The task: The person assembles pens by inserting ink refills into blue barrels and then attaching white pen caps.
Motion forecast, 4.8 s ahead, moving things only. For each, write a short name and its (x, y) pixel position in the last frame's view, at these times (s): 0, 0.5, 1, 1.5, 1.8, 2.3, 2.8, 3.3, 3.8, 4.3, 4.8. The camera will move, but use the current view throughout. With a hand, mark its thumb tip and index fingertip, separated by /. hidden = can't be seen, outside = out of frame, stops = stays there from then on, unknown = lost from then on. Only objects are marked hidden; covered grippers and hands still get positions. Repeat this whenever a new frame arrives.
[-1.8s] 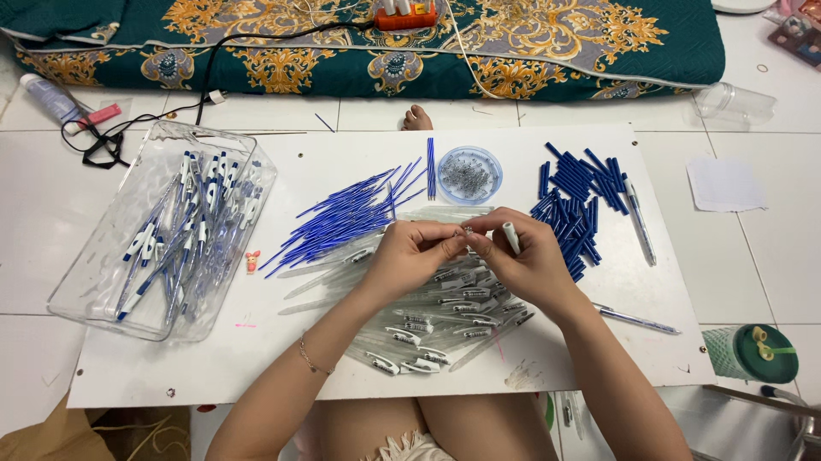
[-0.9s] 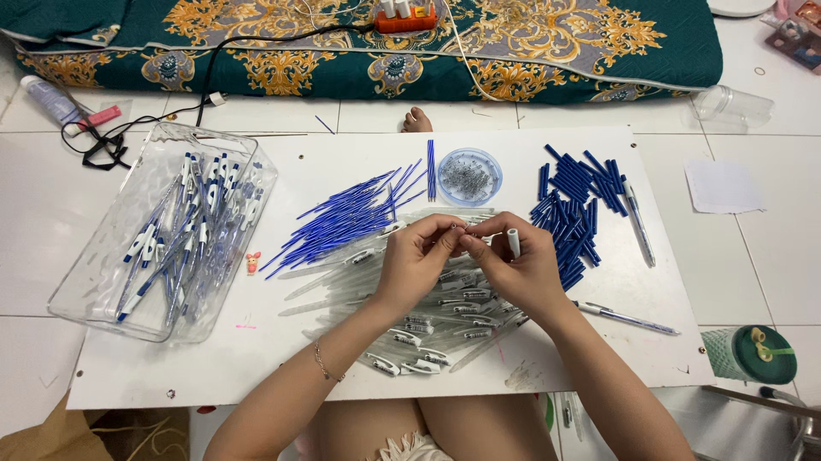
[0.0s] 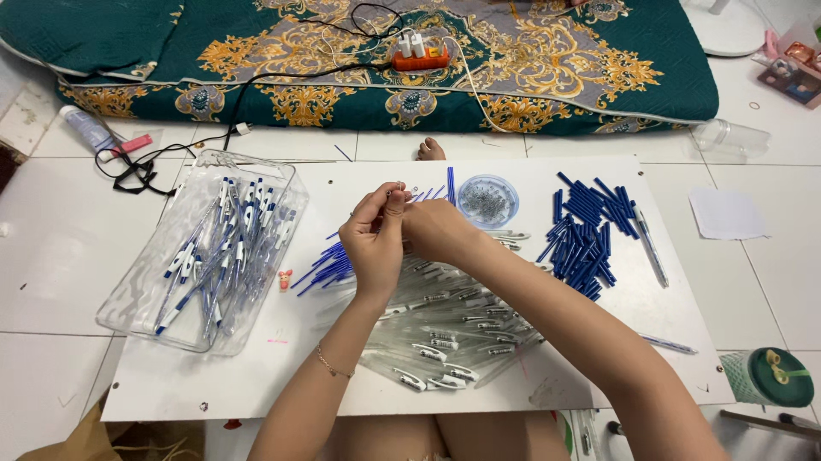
clear pen barrel with white clip: hidden hidden (505, 204) (545, 224) (539, 226) (530, 206) (549, 185) (602, 166) (602, 175) (556, 201) (542, 207)
thin blue ink refill: hidden hidden hidden (528, 197) (520, 201) (496, 209) (491, 203) (494, 204) (494, 206) (493, 214) (495, 215)
left hand: (398, 190)/(399, 182) (403, 193)/(406, 184) (415, 204)/(417, 198) (451, 217)/(454, 212) (452, 218)/(456, 215) (447, 217)/(451, 212) (442, 214)/(446, 210) (449, 218)/(452, 212) (449, 219)/(454, 214) (457, 219)/(461, 217) (483, 241)/(485, 240)
right hand: (406, 245)/(408, 233) (407, 237)/(408, 231) (487, 207)/(483, 196) (495, 213)/(498, 208) (489, 217)/(492, 212) (528, 209)/(530, 192) (556, 178)/(543, 171) (606, 166)/(598, 166) (564, 174)/(539, 185) (517, 204)/(514, 194) (493, 210)/(493, 198)

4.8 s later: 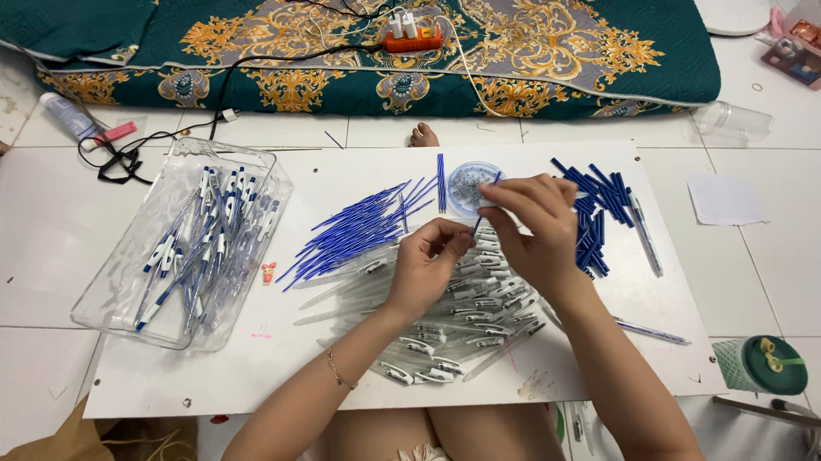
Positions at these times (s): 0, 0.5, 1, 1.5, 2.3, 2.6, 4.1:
clear pen barrel with white clip: (532, 199) (472, 242) (465, 248) (455, 251) (472, 209) (479, 216) (420, 207)
thin blue ink refill: (485, 206) (408, 181) (405, 215) (443, 168) hidden hidden hidden
left hand: (471, 234)/(474, 233) (416, 206)/(419, 207) (427, 212)/(434, 218) (425, 203)/(439, 207) (465, 237)/(472, 241) (476, 245)/(480, 244) (423, 205)/(420, 209)
right hand: (480, 202)/(480, 189) (431, 240)/(432, 233) (437, 235)/(435, 230) (457, 226)/(454, 218) (534, 182)/(526, 179) (551, 211)/(553, 183) (516, 191)/(517, 191)

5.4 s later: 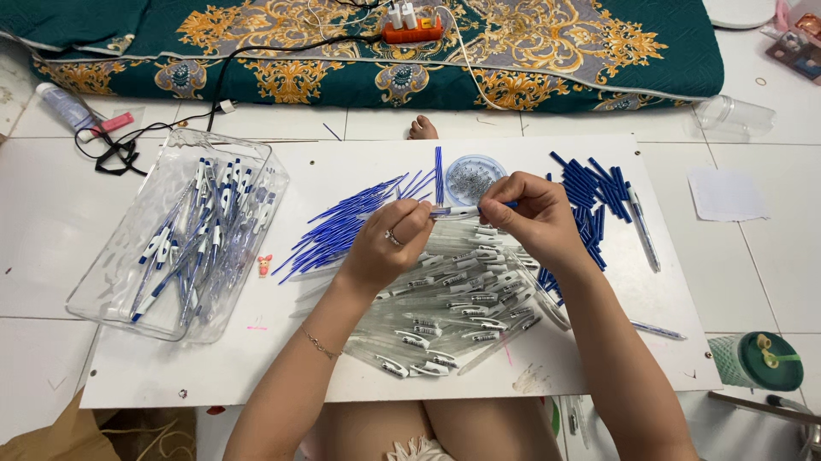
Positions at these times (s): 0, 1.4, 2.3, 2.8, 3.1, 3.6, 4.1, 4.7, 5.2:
short dark blue pen tube: (500, 206) (466, 206) (463, 205) (463, 204) (463, 206) (457, 208) (458, 202) (461, 210) (461, 215)
right hand: (482, 203)/(489, 211) (478, 193)/(478, 207) (476, 197)/(473, 205) (479, 198)/(474, 196) (479, 199)/(473, 197) (476, 201)/(473, 210) stops

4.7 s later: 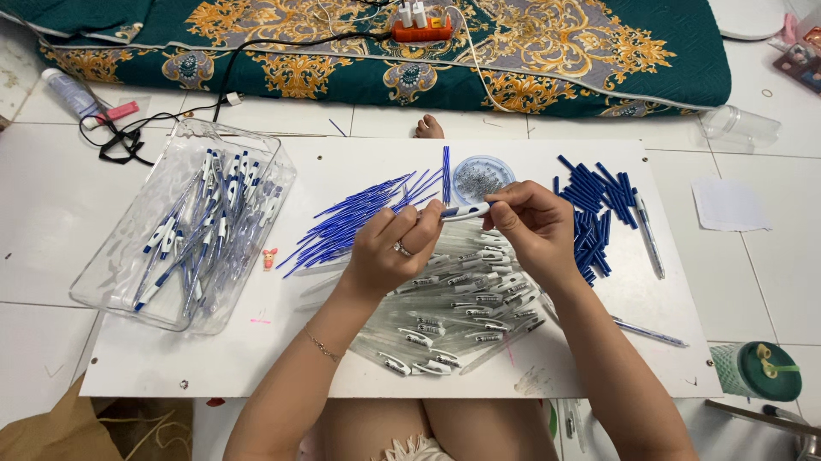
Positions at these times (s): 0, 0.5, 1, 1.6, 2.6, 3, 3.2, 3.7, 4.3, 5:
clear pen barrel with white clip: (440, 215) (440, 219) (245, 143) hidden hidden hidden hidden hidden hidden hidden
left hand: (435, 211)/(432, 217) (433, 213)/(428, 216) (260, 142)/(250, 143) (267, 160)/(277, 165) (381, 184)/(380, 183) (389, 208)/(396, 212) (392, 214)/(401, 215) (401, 202)/(411, 205) (416, 183)/(419, 181) (422, 191)/(431, 190)
right hand: (494, 204)/(488, 201) (491, 213)/(486, 206) (486, 195)/(488, 171) (476, 200)/(468, 191) (482, 222)/(472, 210) (475, 232)/(471, 226) (471, 233)/(470, 226) (458, 224)/(455, 218) (464, 206)/(449, 200) (493, 190)/(489, 195)

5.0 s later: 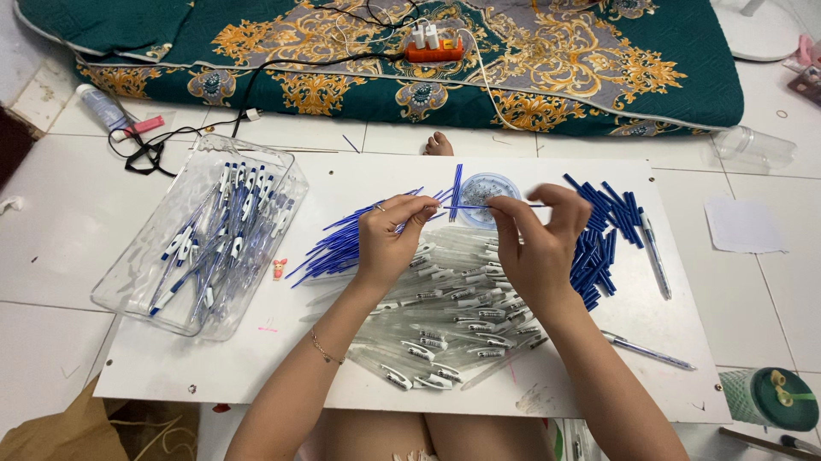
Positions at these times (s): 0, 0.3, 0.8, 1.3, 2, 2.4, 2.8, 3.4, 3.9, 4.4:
thin blue ink refill: (498, 206) (528, 202) (502, 215) (440, 183) (438, 178) (374, 155) (387, 158) (416, 165) (419, 175) (461, 174)
clear pen barrel with white clip: hidden hidden hidden hidden hidden (487, 220) (448, 241) (444, 250) (442, 258) (440, 243)
left hand: (431, 202)/(440, 202) (449, 216)/(455, 215) (457, 223)/(463, 221) (440, 212)/(441, 210) (441, 211)/(441, 207) (402, 187)/(411, 182) (411, 193)/(420, 188) (419, 204)/(435, 204) (424, 214)/(443, 218) (435, 220)/(454, 220)
right hand: (499, 202)/(495, 207) (524, 203)/(513, 206) (488, 213)/(482, 218) (471, 258)/(471, 244) (472, 252)/(473, 246) (483, 223)/(492, 225) (447, 250)/(454, 256) (445, 261)/(449, 273) (439, 268)/(440, 276) (435, 263)/(433, 266)

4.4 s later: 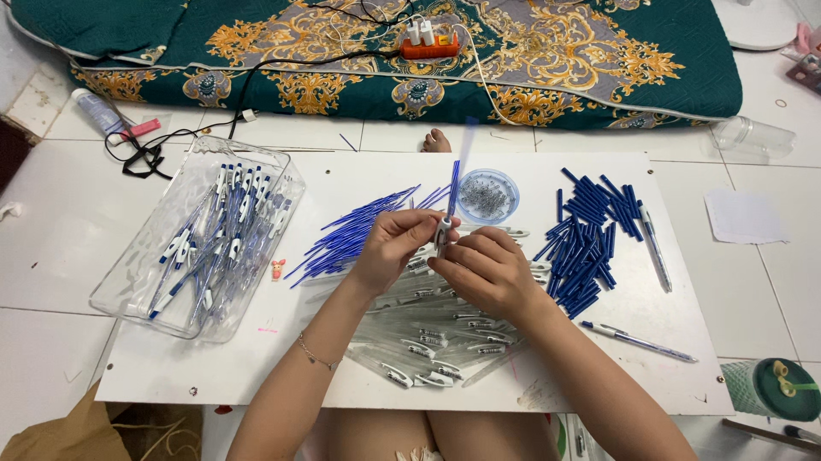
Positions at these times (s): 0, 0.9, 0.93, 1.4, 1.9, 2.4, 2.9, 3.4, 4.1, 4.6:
thin blue ink refill: (459, 172) (414, 158) (404, 162) hidden hidden hidden hidden hidden hidden hidden
clear pen barrel with white clip: (440, 242) (412, 222) (410, 222) (412, 220) (423, 225) (429, 225) (429, 225) (433, 221) (387, 209) (412, 223)
clear pen barrel with white clip: hidden hidden hidden hidden hidden hidden (513, 204) (532, 184) (469, 239) (473, 253)
left hand: (435, 219)/(453, 219) (398, 207)/(417, 194) (396, 205)/(415, 193) (401, 202)/(420, 187) (415, 210)/(428, 199) (422, 211)/(435, 202) (424, 211)/(436, 201) (432, 210)/(440, 199) (361, 184)/(373, 167) (403, 191)/(426, 179)
right hand: (435, 263)/(433, 266) (501, 226)/(494, 227) (501, 226)/(494, 227) (506, 248)/(500, 241) (520, 254)/(518, 250) (525, 253)/(524, 249) (529, 206)/(531, 196) (524, 197)/(517, 185) (454, 241)/(447, 223) (469, 255)/(469, 251)

